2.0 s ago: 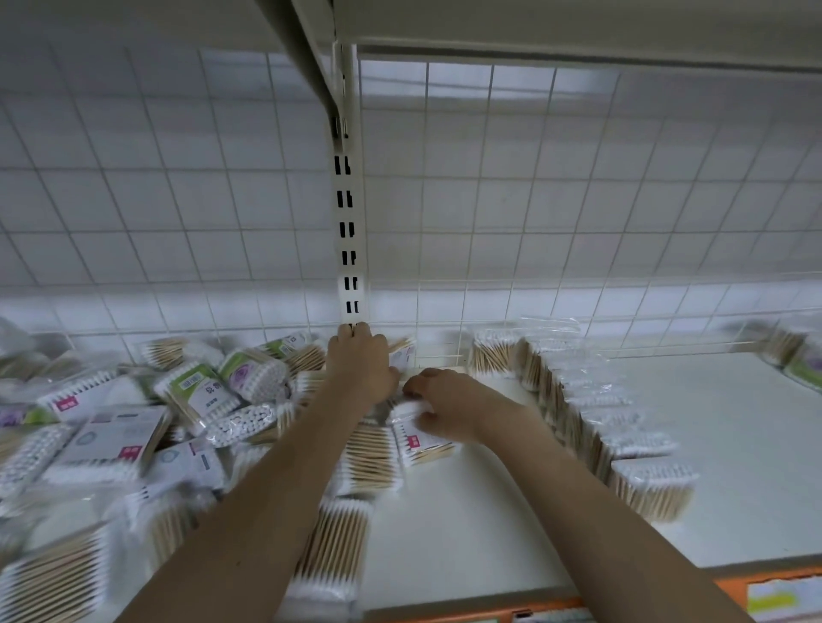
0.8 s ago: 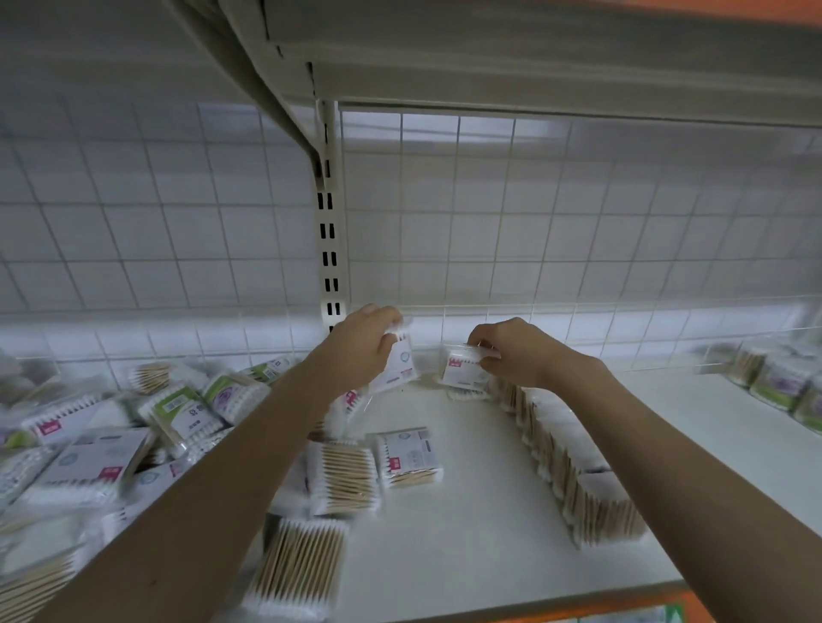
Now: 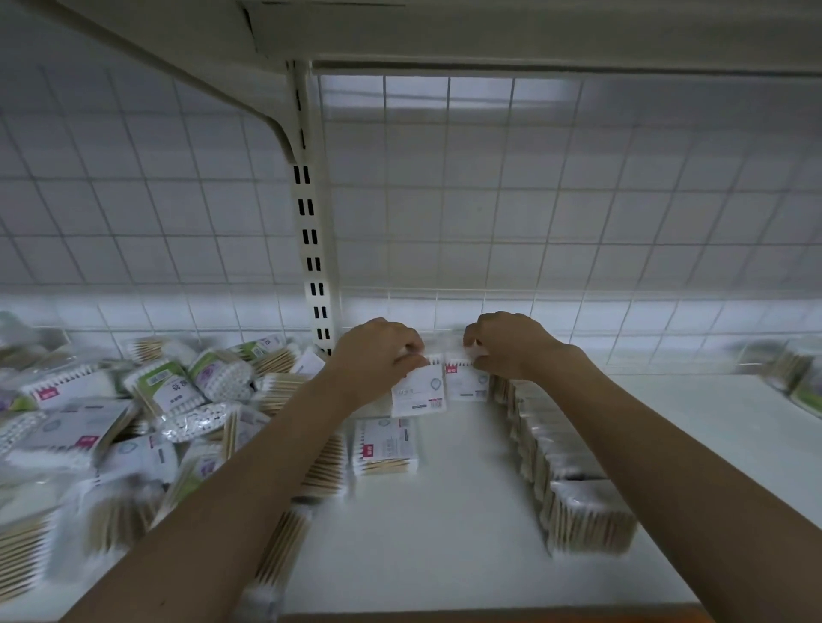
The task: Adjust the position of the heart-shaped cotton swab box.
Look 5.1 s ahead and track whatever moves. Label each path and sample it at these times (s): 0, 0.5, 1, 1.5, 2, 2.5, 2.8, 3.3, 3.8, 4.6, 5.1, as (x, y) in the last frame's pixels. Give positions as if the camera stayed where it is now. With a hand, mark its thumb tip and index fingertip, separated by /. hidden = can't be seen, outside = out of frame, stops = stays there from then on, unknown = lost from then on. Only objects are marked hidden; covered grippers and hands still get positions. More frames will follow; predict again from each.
flat cotton swab bag with pink label: (419, 387) (473, 393) (472, 388) (456, 382) (456, 382) (456, 382) (456, 382) hidden hidden hidden hidden
flat cotton swab bag with pink label: (384, 444) (384, 444) (384, 444) (384, 444) (374, 445) (396, 441) (414, 443) (434, 430) (472, 402) (480, 401) hidden
heart-shaped cotton swab box: (281, 392) (281, 392) (281, 392) (298, 386) (315, 380) (333, 374) (358, 390) (368, 403) (361, 405) (432, 392) (603, 395)
left hand: (429, 351)/(422, 346) (479, 362)/(473, 355) (470, 361)/(460, 329) (331, 377)/(342, 362) (303, 401)/(319, 384) (327, 394)/(333, 327) (358, 405)/(350, 329) (375, 427)/(356, 356) (375, 427)/(357, 354) (456, 416)/(432, 348) (688, 423)/(623, 334)
right hand: (474, 353)/(463, 334) (525, 353)/(517, 335) (502, 353)/(484, 338) (393, 415)/(378, 396) (372, 457)/(353, 400) (380, 470)/(367, 380) (376, 442)/(379, 388) (439, 429)/(429, 402) (491, 386)/(471, 365) (514, 380)/(502, 345) (704, 428)/(683, 396)

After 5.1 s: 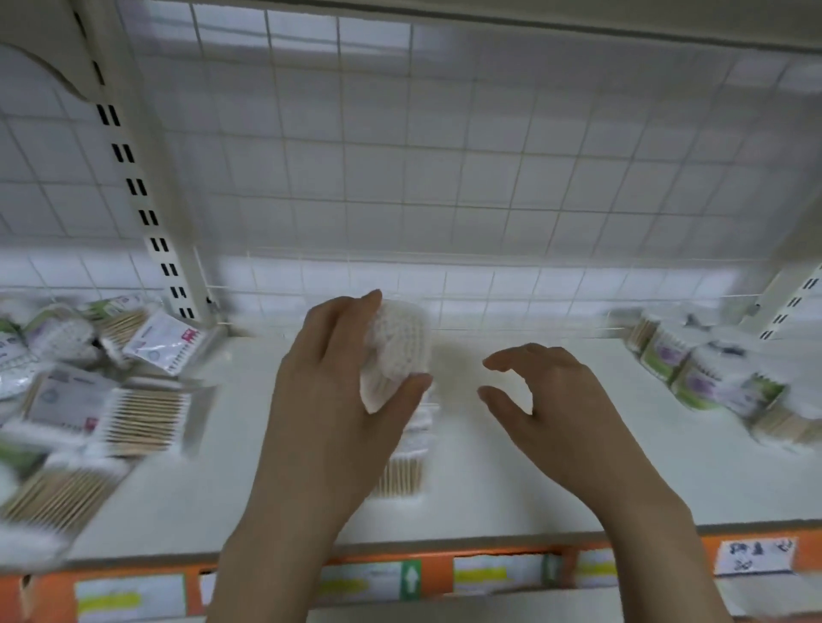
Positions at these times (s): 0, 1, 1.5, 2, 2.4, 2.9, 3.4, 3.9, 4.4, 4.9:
heart-shaped cotton swab box: (396, 352) (664, 415) (759, 418) (740, 404) (728, 404) (728, 404) hidden hidden hidden hidden
heart-shaped cotton swab box: (790, 417) (790, 417) (800, 409) (814, 407) outside (786, 416) hidden hidden hidden hidden
left hand: (425, 377)/(380, 292) (720, 439)/(674, 372) (811, 441)/(783, 388) (789, 426)/(760, 379) (738, 427)/(703, 366) (424, 428)/(420, 392) (266, 435)/(265, 397) (110, 453)/(111, 427) (14, 426)/(3, 405) (55, 414)/(45, 386)
right hand: (478, 383)/(475, 354) (752, 459)/(747, 407) outside outside/(812, 397) (792, 408)/(780, 384) (540, 424)/(531, 393) (388, 434)/(378, 398) (231, 442)/(226, 408) (145, 423)/(168, 369) (140, 445)/(169, 389)

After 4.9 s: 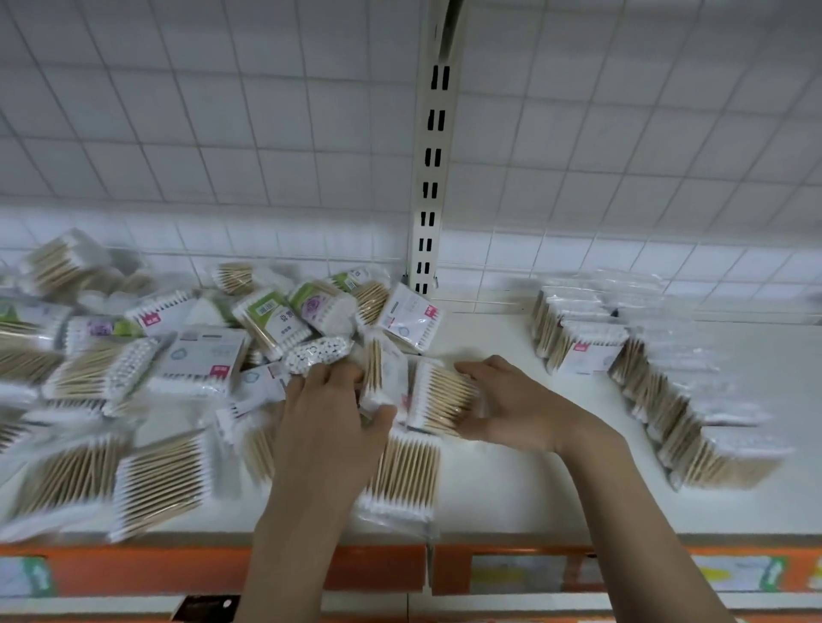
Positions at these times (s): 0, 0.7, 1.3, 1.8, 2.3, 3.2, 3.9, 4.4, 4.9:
flat bag of wooden cotton swabs: (442, 398) (563, 375) (598, 368) (608, 363) hidden hidden hidden hidden hidden
flat cotton swab bag with pink label: (383, 372) (455, 353) (502, 371) (558, 379) (635, 382) (622, 382) (610, 380) stops
flat bag of wooden cotton swabs: (403, 474) (403, 474) (403, 474) (403, 474) (403, 474) (403, 474) (403, 474) (398, 477) (476, 475)
heart-shaped cotton swab box: (341, 418) (341, 418) (341, 418) (341, 418) (341, 418) (341, 418) (341, 418) (349, 407) (367, 401)
left hand: (392, 395)/(364, 365) (441, 337)/(443, 325) (493, 340)/(498, 348) (558, 342)/(563, 345) (638, 343)/(645, 349) (599, 354)/(587, 334) (370, 397)/(350, 371) (379, 420)/(342, 361) (382, 423)/(354, 323)
right hand: (451, 426)/(444, 369) (565, 384)/(571, 335) (618, 355)/(592, 339) (648, 347)/(609, 333) (711, 353)/(692, 340) (659, 365)/(643, 348) (420, 430)/(416, 389) (376, 506)/(366, 403) (456, 467)/(462, 429)

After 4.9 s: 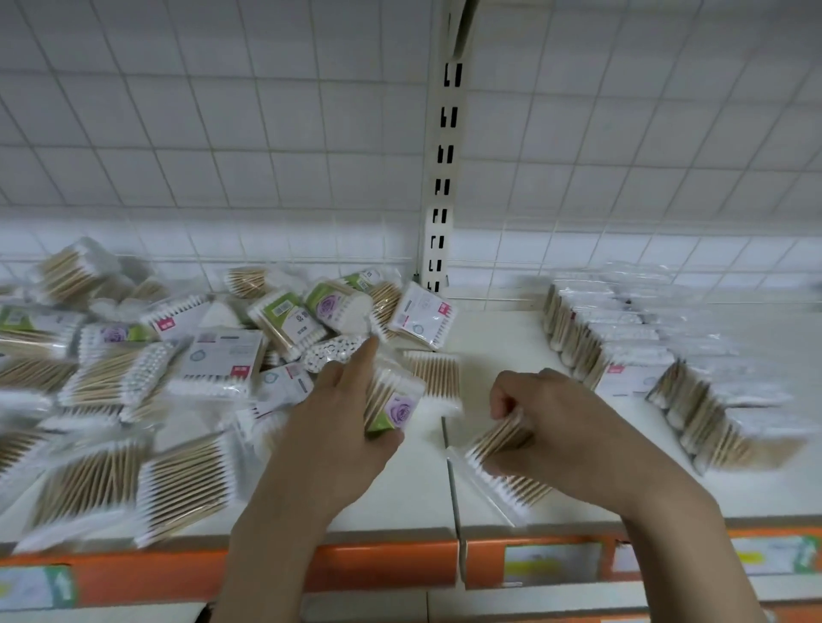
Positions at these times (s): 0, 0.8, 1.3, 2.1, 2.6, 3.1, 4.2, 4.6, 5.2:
flat bag of wooden cotton swabs: (505, 465) (631, 432) (639, 407) (638, 388) stops
heart-shaped cotton swab box: (390, 396) (499, 382) (544, 378) (579, 381) (630, 387) (645, 370) outside outside outside
left hand: (406, 417)/(375, 317) (514, 404)/(495, 332) (557, 400)/(533, 327) (577, 404)/(550, 335) (620, 417)/(591, 346) (626, 404)/(607, 327) outside outside outside
right hand: (485, 457)/(489, 418) (604, 428)/(634, 404) (655, 405)/(645, 373) (666, 367)/(643, 348) (660, 369)/(640, 345) (665, 362)/(644, 358) outside outside outside

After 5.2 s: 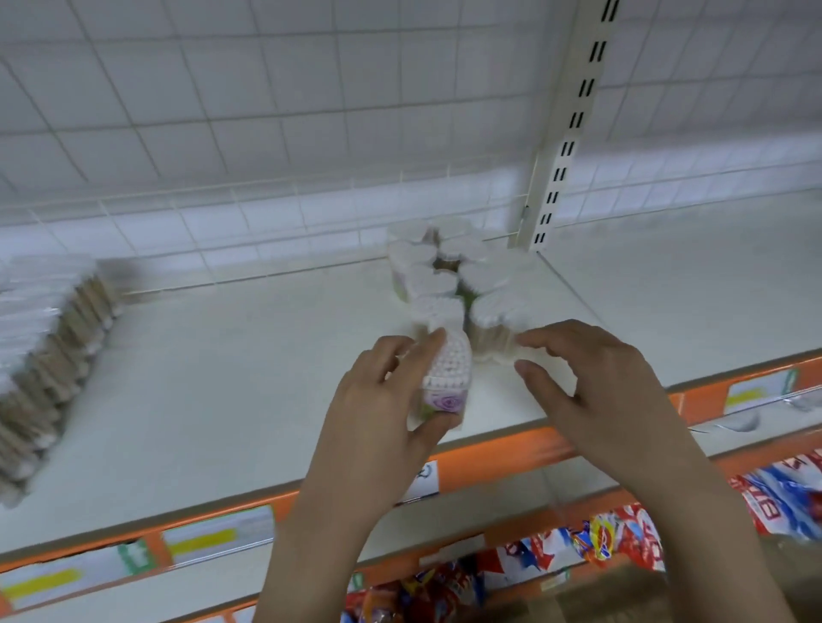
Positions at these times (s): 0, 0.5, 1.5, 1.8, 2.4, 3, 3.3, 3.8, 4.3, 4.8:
heart-shaped cotton swab box: (444, 372) (535, 353) (456, 400) hidden hidden hidden hidden hidden hidden hidden
left hand: (451, 415)/(443, 333) (517, 389)/(513, 329) (146, 460)/(134, 409) outside outside outside outside outside outside outside
right hand: (522, 369)/(514, 348) (571, 354)/(555, 333) (232, 405)/(230, 377) outside outside outside outside outside outside outside

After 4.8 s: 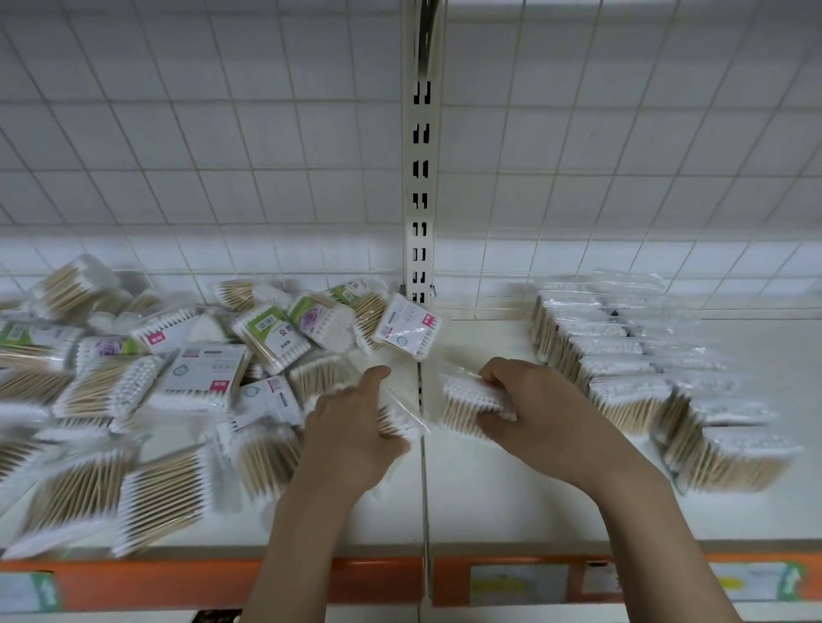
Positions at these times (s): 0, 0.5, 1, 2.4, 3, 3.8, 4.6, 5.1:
flat bag of wooden cotton swabs: (470, 405) (537, 415) (659, 447) (669, 412) (669, 412) (669, 412) hidden hidden
clear bag of wooden cotton swabs: (398, 417) (434, 381) (518, 402) (673, 470) (653, 452) (661, 452) (647, 473) hidden
left hand: (410, 431)/(390, 356) (442, 389)/(429, 330) (530, 404)/(529, 360) (685, 465)/(677, 431) (640, 466)/(636, 438) (657, 466)/(634, 410) (480, 410)/(450, 377) (416, 364)/(399, 332)
right hand: (479, 405)/(473, 387) (539, 428)/(538, 407) (664, 448)/(660, 424) (722, 406)/(707, 374) (725, 430)/(703, 392) (714, 433)/(685, 392) (578, 394)/(559, 356) (483, 352)/(473, 326)

